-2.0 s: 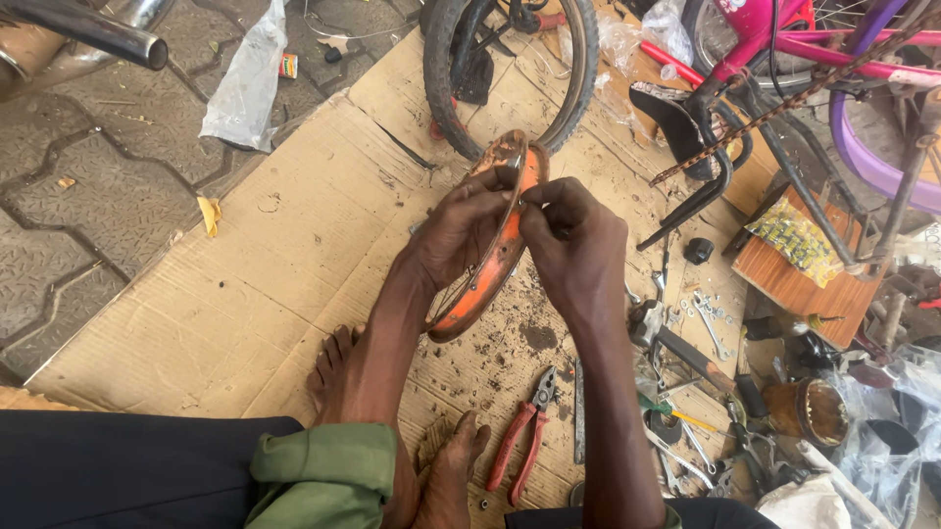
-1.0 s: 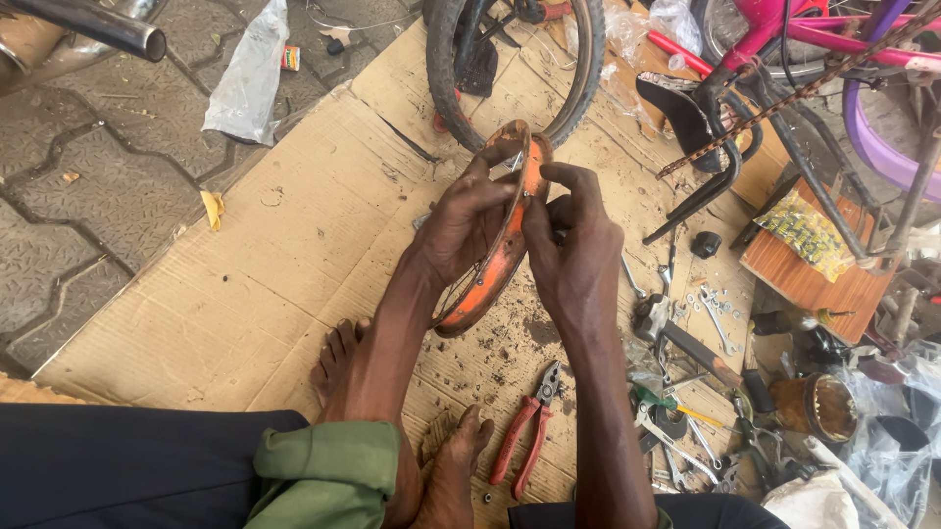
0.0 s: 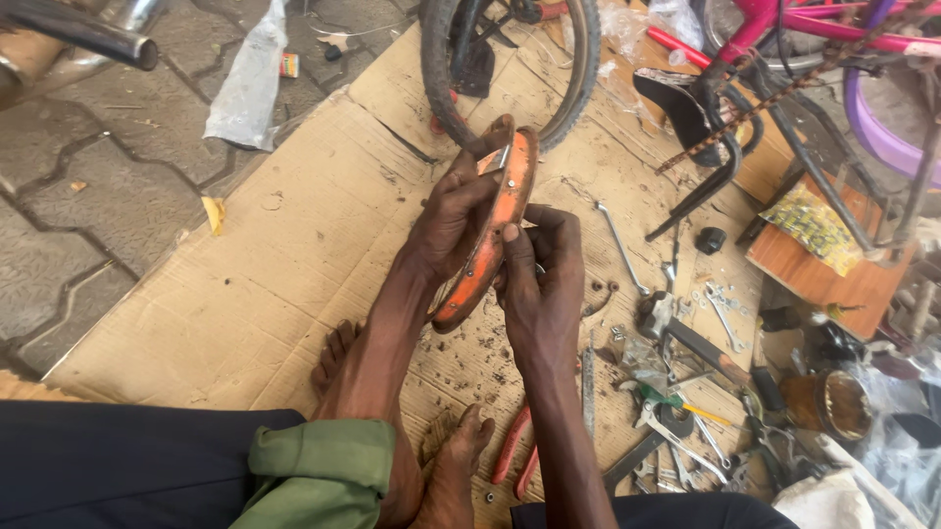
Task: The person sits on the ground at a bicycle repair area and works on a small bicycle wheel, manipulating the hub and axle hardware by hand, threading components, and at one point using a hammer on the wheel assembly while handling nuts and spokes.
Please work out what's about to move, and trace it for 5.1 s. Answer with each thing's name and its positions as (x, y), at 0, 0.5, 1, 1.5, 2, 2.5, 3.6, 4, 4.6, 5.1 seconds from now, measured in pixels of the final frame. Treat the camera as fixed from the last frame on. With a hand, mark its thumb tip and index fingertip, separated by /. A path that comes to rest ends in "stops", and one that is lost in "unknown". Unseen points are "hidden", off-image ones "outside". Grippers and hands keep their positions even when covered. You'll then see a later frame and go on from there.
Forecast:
small orange spoked bicycle wheel: (487, 231) (486, 225) (493, 208) (479, 201) (467, 195) (465, 198) (490, 211) (482, 202) (492, 207) (496, 204)
round silver spoke wrench: (539, 278) (529, 279) (579, 256) (561, 251) (545, 238) (526, 230) (464, 186) (468, 180) (485, 190) hidden
left hand: (498, 180)/(509, 130) (497, 145)/(514, 123) (510, 173)/(533, 154) (478, 132)/(487, 105) (447, 124)/(464, 108) (448, 130)/(455, 107) (471, 155)/(489, 130) (468, 147)/(481, 131) (484, 147)/(499, 132) (519, 189)/(490, 122)
right hand: (511, 227)/(517, 217) (550, 229)/(533, 218) (568, 273)/(592, 230) (539, 267)/(573, 239) (531, 263)/(558, 222) (496, 237)/(532, 216) (445, 186)/(459, 157) (451, 182)/(475, 161) (465, 191)/(482, 150) (479, 198)/(490, 164)

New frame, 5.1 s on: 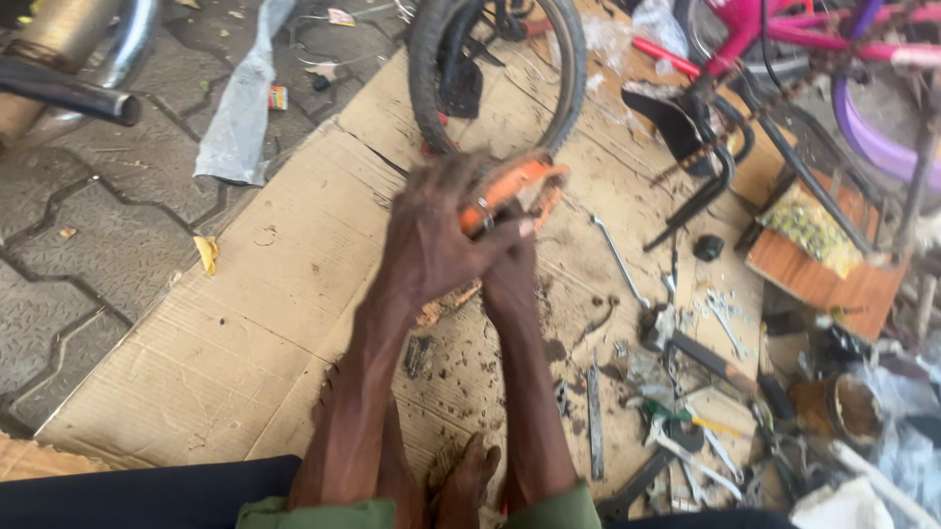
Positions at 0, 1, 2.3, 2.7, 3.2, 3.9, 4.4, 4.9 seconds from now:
small orange spoked bicycle wheel: (490, 228) (528, 248) (492, 243) (497, 234) (524, 240) (529, 241) (530, 239) (520, 237)
left hand: (511, 214)/(479, 148) (572, 248)/(515, 180) (539, 238)/(497, 173) (497, 201)/(481, 195) (558, 235)/(515, 175) (566, 235)/(518, 173) (563, 232)/(517, 175) (553, 224)/(505, 174)
right hand: (473, 222)/(482, 188) (544, 241)/(524, 216) (480, 243)/(496, 215) (470, 235)/(482, 205) (525, 255)/(547, 228) (548, 233)/(544, 217) (530, 235)/(557, 211) (515, 233)/(534, 212)

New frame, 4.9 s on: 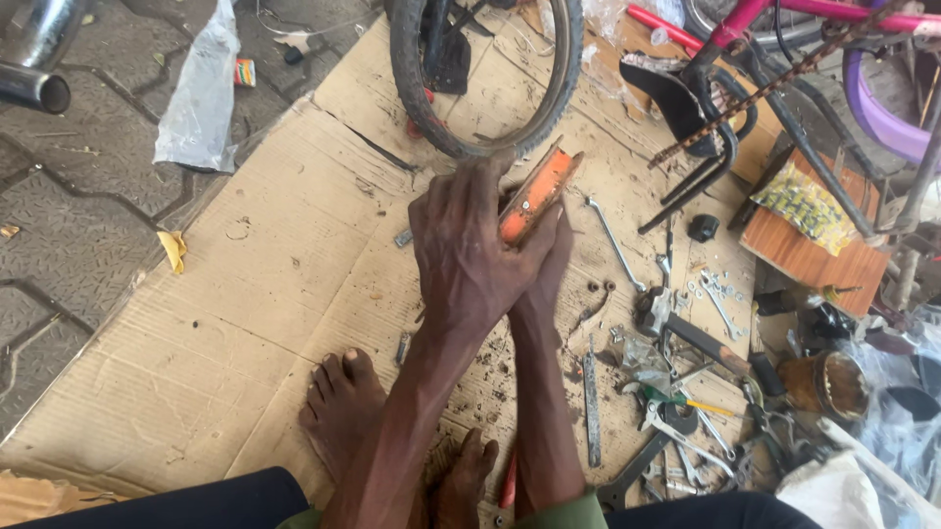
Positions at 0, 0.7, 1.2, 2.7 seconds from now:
small orange spoked bicycle wheel: (518, 223) (517, 213) (499, 195) (466, 259)
left hand: (555, 210)/(504, 156) (546, 208)/(521, 202) (515, 198)/(483, 164) (405, 215)/(396, 205)
right hand: (511, 217)/(530, 195) (491, 214)/(504, 202) (482, 215)/(491, 214) (471, 284)/(486, 255)

